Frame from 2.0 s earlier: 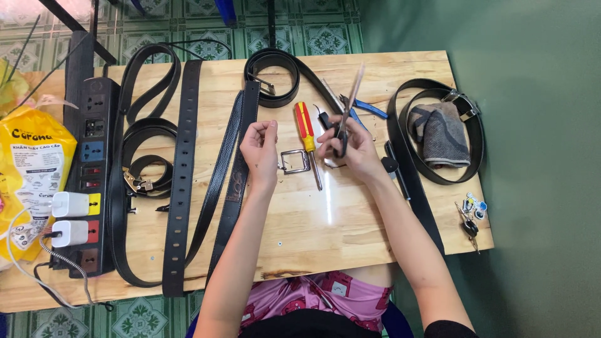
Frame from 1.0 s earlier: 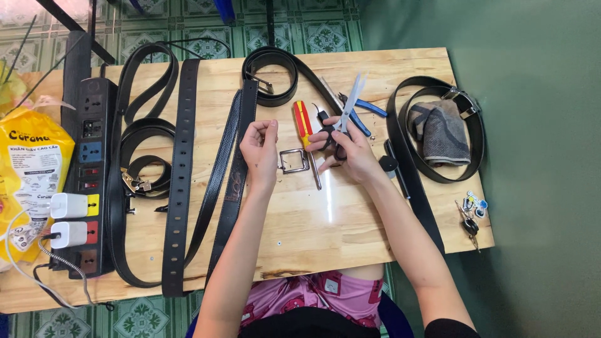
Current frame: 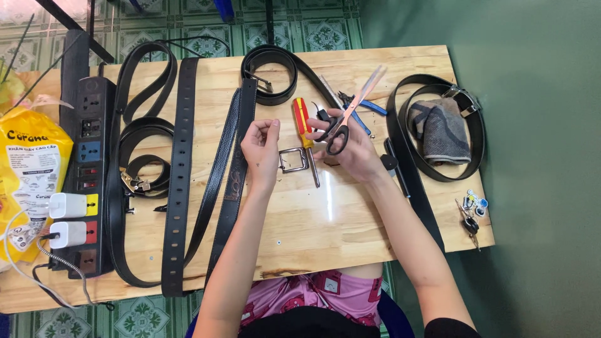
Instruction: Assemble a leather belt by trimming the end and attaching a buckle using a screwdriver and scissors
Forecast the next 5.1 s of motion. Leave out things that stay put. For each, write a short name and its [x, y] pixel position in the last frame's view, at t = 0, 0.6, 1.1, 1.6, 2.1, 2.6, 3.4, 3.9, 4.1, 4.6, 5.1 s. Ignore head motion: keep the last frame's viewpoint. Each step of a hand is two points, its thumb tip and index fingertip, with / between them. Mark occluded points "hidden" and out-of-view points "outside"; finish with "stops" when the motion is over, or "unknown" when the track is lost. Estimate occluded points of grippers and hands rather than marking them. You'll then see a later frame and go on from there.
black-handled scissors: [346, 116] [334, 123] [336, 117] [338, 113] [340, 114] [340, 116] [334, 114] [340, 121] [348, 111] [331, 122] [330, 124]
right hand: [336, 143]/[329, 112] [332, 138]/[320, 116] [341, 130]/[324, 111] [330, 132]/[333, 102] [335, 132]/[337, 101] [332, 132]/[334, 108] [327, 132]/[324, 107] [322, 146]/[322, 123] [332, 132]/[334, 110] [324, 145]/[323, 111] [324, 149]/[319, 117]

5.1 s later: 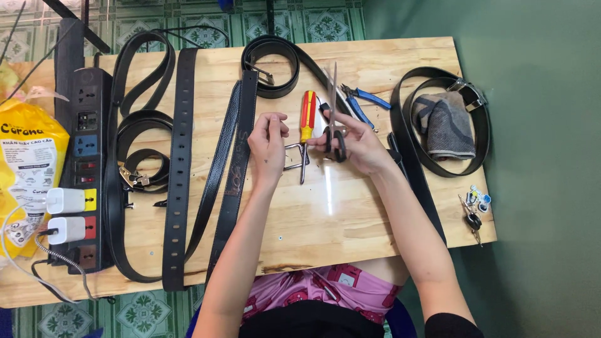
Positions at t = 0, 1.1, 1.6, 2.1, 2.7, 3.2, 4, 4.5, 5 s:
black-handled scissors: [333, 118] [334, 128] [343, 120] [330, 125] [319, 135] [381, 113] [345, 126] [338, 125] [338, 128]
left hand: [272, 116]/[286, 118] [284, 119]/[290, 119] [283, 118]/[290, 119] [257, 117]/[266, 115] [220, 122]/[230, 120] [225, 119]/[233, 117] [233, 117]/[243, 116] [234, 118]/[244, 116] [238, 116]/[248, 116]
right hand: [327, 144]/[323, 111] [334, 140]/[321, 124] [336, 133]/[326, 113] [326, 140]/[312, 124] [330, 162]/[294, 142] [371, 120]/[363, 115] [324, 145]/[322, 136] [314, 145]/[319, 146] [316, 149]/[318, 151]

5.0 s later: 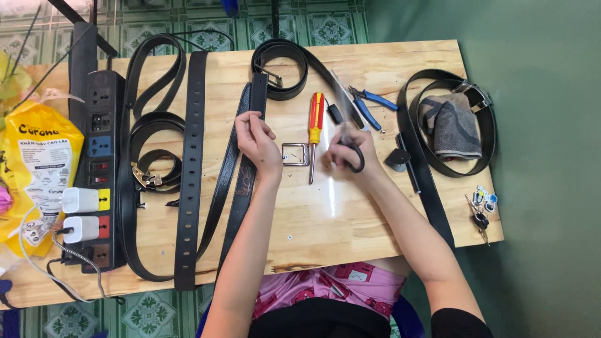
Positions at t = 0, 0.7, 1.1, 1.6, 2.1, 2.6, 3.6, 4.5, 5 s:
black-handled scissors: [347, 129] [349, 129] [346, 135] [355, 147] [365, 165] [379, 170] stops
square silver buckle: [295, 155] [295, 155] [295, 155] [295, 155] [295, 155] [295, 156] [299, 149] [323, 121] [327, 118]
left hand: [250, 117]/[260, 116] [252, 117]/[260, 117] [254, 117]/[263, 117] [255, 125]/[263, 124] [265, 138]/[268, 132] [268, 138]/[271, 132] [296, 144]/[305, 136] [316, 136]/[310, 115] [303, 129]/[307, 116]
right hand: [327, 148]/[328, 151] [330, 147]/[335, 146] [332, 148]/[336, 145] [362, 167]/[365, 156] [370, 180]/[371, 180] [306, 158]/[306, 155] [312, 144]/[314, 133] [334, 121]/[331, 122] [338, 118]/[333, 117]

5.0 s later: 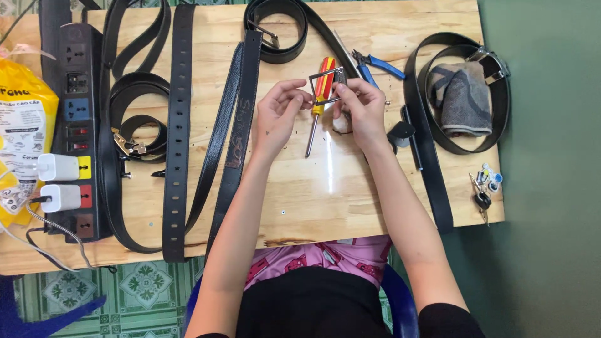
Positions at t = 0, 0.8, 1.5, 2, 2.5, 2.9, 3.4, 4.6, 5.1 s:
square silver buckle: [328, 86] [328, 87] [325, 90] [317, 104] [317, 107] [320, 94] [328, 84] [282, 115] [282, 111]
left hand: [300, 97]/[305, 82] [294, 103]/[298, 81] [261, 177]/[257, 150] [240, 270]/[214, 251] [216, 270]/[209, 241] [234, 233]/[227, 211] [258, 158]/[249, 132] [278, 133]/[278, 127] [276, 133]/[275, 125]
right hand: [339, 85]/[334, 84] [340, 85]/[335, 84] [323, 100]/[326, 83] [305, 120]/[313, 104] [301, 121]/[307, 106] [309, 110]/[321, 94] [324, 101]/[333, 81] [328, 110]/[322, 114] [325, 111]/[316, 116]

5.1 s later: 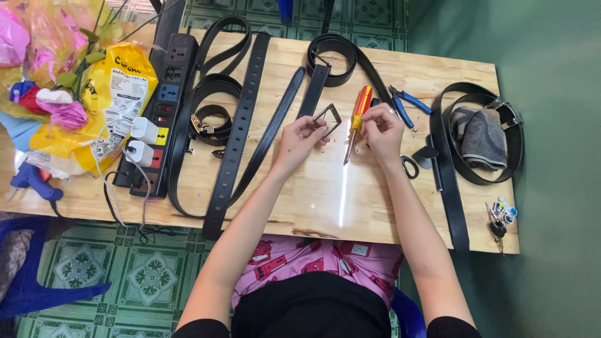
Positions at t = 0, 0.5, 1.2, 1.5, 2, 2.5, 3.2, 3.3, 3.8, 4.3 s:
square silver buckle: [328, 120] [324, 122] [325, 120] [325, 121] [323, 122] [326, 109] [327, 107] [327, 107] [328, 105] [329, 102]
small black leather piece: [424, 155] [424, 155] [423, 156] [423, 156] [422, 156] [415, 153] [421, 153] [420, 154] [417, 134] [413, 112]
left hand: [326, 129]/[325, 124] [325, 129]/[324, 124] [328, 129]/[326, 125] [326, 129]/[325, 125] [327, 130]/[326, 124] [325, 115]/[325, 115] [326, 114]/[323, 114] [326, 112]/[327, 112] stops
right hand: [368, 119]/[361, 120] [369, 120]/[364, 119] [414, 140]/[412, 134] [414, 140]/[412, 135] [424, 165]/[418, 153] [415, 161]/[413, 156] [438, 133]/[423, 132] [434, 138]/[422, 130] [434, 150]/[421, 145] [408, 108]/[401, 106]

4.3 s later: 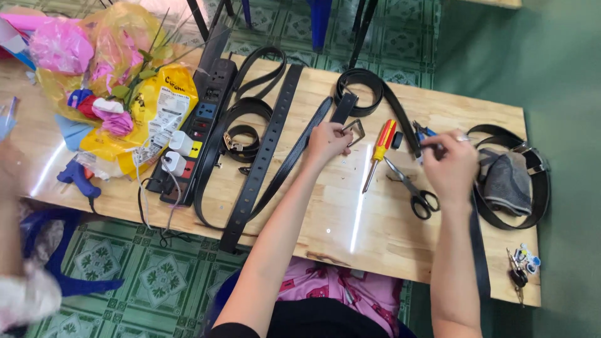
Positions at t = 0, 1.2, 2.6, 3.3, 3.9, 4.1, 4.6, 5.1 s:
square silver buckle: [353, 132] [346, 113] [359, 109] [355, 108] [353, 105] [352, 106] [362, 118] [360, 115]
small black leather piece: [436, 150] [379, 122] [377, 120] [377, 117] [381, 114] [386, 119] [389, 114] [379, 114]
left hand: [349, 139]/[352, 141] [348, 113]/[348, 109] [353, 113]/[357, 114] [354, 115]/[358, 113] [355, 116]/[354, 110] [354, 115]/[352, 109] [362, 121]/[363, 120] [366, 119]/[365, 120]
right hand: [431, 146]/[423, 143] [383, 116]/[386, 113] [380, 120]/[386, 121] [381, 118]/[387, 120] [386, 115]/[389, 110] [390, 116]/[394, 113] [393, 112]/[395, 112] [382, 116]/[383, 106]

